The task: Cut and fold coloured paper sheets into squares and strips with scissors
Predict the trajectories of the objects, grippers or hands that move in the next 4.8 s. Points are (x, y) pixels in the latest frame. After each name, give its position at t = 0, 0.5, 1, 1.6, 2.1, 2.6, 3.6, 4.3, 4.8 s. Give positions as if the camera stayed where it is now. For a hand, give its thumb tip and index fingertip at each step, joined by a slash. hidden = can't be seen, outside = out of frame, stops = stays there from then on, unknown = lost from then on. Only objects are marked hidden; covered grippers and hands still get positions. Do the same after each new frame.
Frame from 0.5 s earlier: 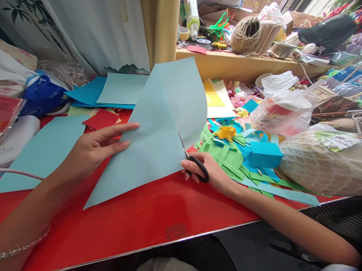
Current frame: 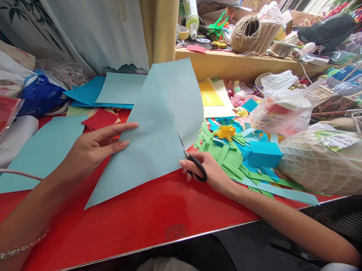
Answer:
black-handled scissors: (191, 161) (190, 161) (191, 159) (192, 157) (192, 157) (192, 156) (193, 155) (185, 166) (188, 165)
light blue creased paper sheet: (154, 137) (153, 140) (156, 143) (159, 148) (161, 149) (161, 151) (162, 156) (155, 179) (155, 182)
left hand: (131, 142)/(133, 126) (132, 142)/(134, 127) (134, 146)/(138, 132) (139, 148)/(143, 134) (140, 150)/(144, 136) (141, 151)/(145, 138) (143, 154)/(149, 141) (153, 150)/(155, 135) (156, 150)/(158, 147)
right hand: (178, 163)/(186, 172) (179, 163)/(186, 170) (179, 162)/(185, 169) (181, 159)/(192, 168) (181, 158)/(198, 166) (180, 159)/(189, 167) (182, 157)/(191, 166) (173, 176)/(189, 179) (176, 171)/(188, 181)

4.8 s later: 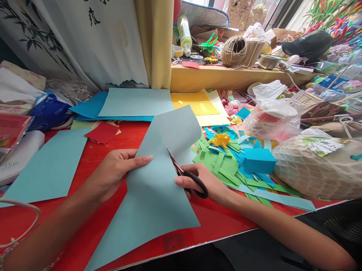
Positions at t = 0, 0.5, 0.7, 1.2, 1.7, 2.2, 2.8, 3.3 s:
light blue creased paper sheet: (153, 192) (162, 192) (163, 193) (160, 195) (159, 196) (157, 199) (161, 207) (163, 208)
left hand: (154, 160)/(155, 158) (160, 162)/(164, 158) (159, 165)/(163, 160) (159, 164)/(162, 163) (161, 168)/(163, 164) (165, 163)/(166, 167) (167, 168)/(169, 174) (171, 170)/(172, 181)
right hand: (172, 181)/(184, 190) (178, 178)/(180, 183) (177, 181)/(177, 183) (173, 184)/(184, 187) (172, 181)/(180, 186) (170, 189)/(175, 192) (169, 189)/(180, 193) (170, 187)/(179, 192)

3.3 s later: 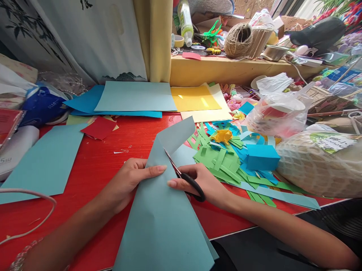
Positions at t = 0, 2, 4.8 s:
black-handled scissors: (182, 176) (202, 151) (171, 136)
light blue creased paper sheet: (161, 207) hidden (111, 215)
right hand: (169, 185)/(178, 190) (190, 149)/(190, 157) (156, 149)/(136, 175)

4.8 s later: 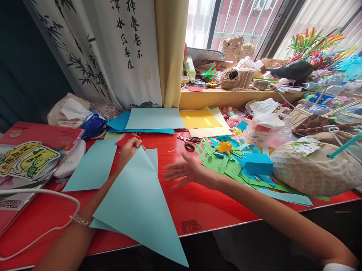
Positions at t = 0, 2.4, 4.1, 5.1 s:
light blue creased paper sheet: (141, 205) (164, 215) (172, 194) (178, 218)
right hand: (181, 150)/(164, 170) (178, 181)/(174, 186) (203, 185)/(193, 173) (203, 241)/(189, 194)

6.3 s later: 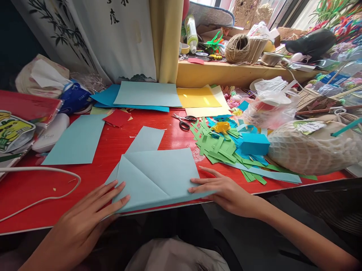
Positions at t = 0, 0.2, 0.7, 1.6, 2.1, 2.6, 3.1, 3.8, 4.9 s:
light blue creased paper sheet: (158, 181) (159, 180) (159, 170) (160, 174) (157, 162) (172, 128) (166, 129) stops
left hand: (112, 212)/(130, 197) (117, 195)/(122, 187) (123, 170)/(126, 172) (179, 159)/(168, 153) (178, 138)/(168, 141) (148, 123)/(144, 126) (141, 118)/(139, 118) (138, 118)/(136, 117) (136, 118)/(134, 128)
right hand: (206, 194)/(192, 198) (199, 177)/(201, 187) (194, 162)/(195, 166) (189, 162)/(184, 153) (184, 131)/(181, 139) (201, 113)/(198, 120) (199, 114)/(195, 118) (199, 115)/(194, 114) (202, 112)/(201, 121)

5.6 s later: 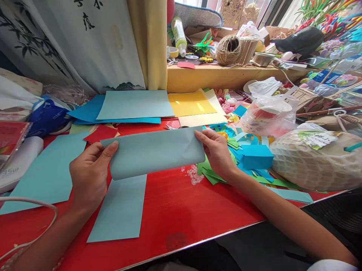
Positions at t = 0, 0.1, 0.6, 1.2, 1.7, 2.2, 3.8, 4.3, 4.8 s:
light blue creased paper sheet: (156, 152) (156, 152) (156, 155) (156, 154) (157, 154) (155, 154) (157, 165) (152, 161) (151, 165)
left hand: (119, 145)/(116, 153) (118, 145)/(115, 155) (117, 147)/(111, 162) (118, 144)/(116, 156) (120, 145)/(119, 150) (118, 145)/(118, 149) (127, 158)/(125, 160) (177, 166)/(186, 166) (177, 171)/(192, 169)
right hand: (197, 131)/(196, 140) (197, 132)/(196, 140) (196, 133)/(193, 138) (195, 134)/(193, 140) (195, 134)/(192, 138) (194, 135)/(193, 140) (187, 146)/(184, 146) stops

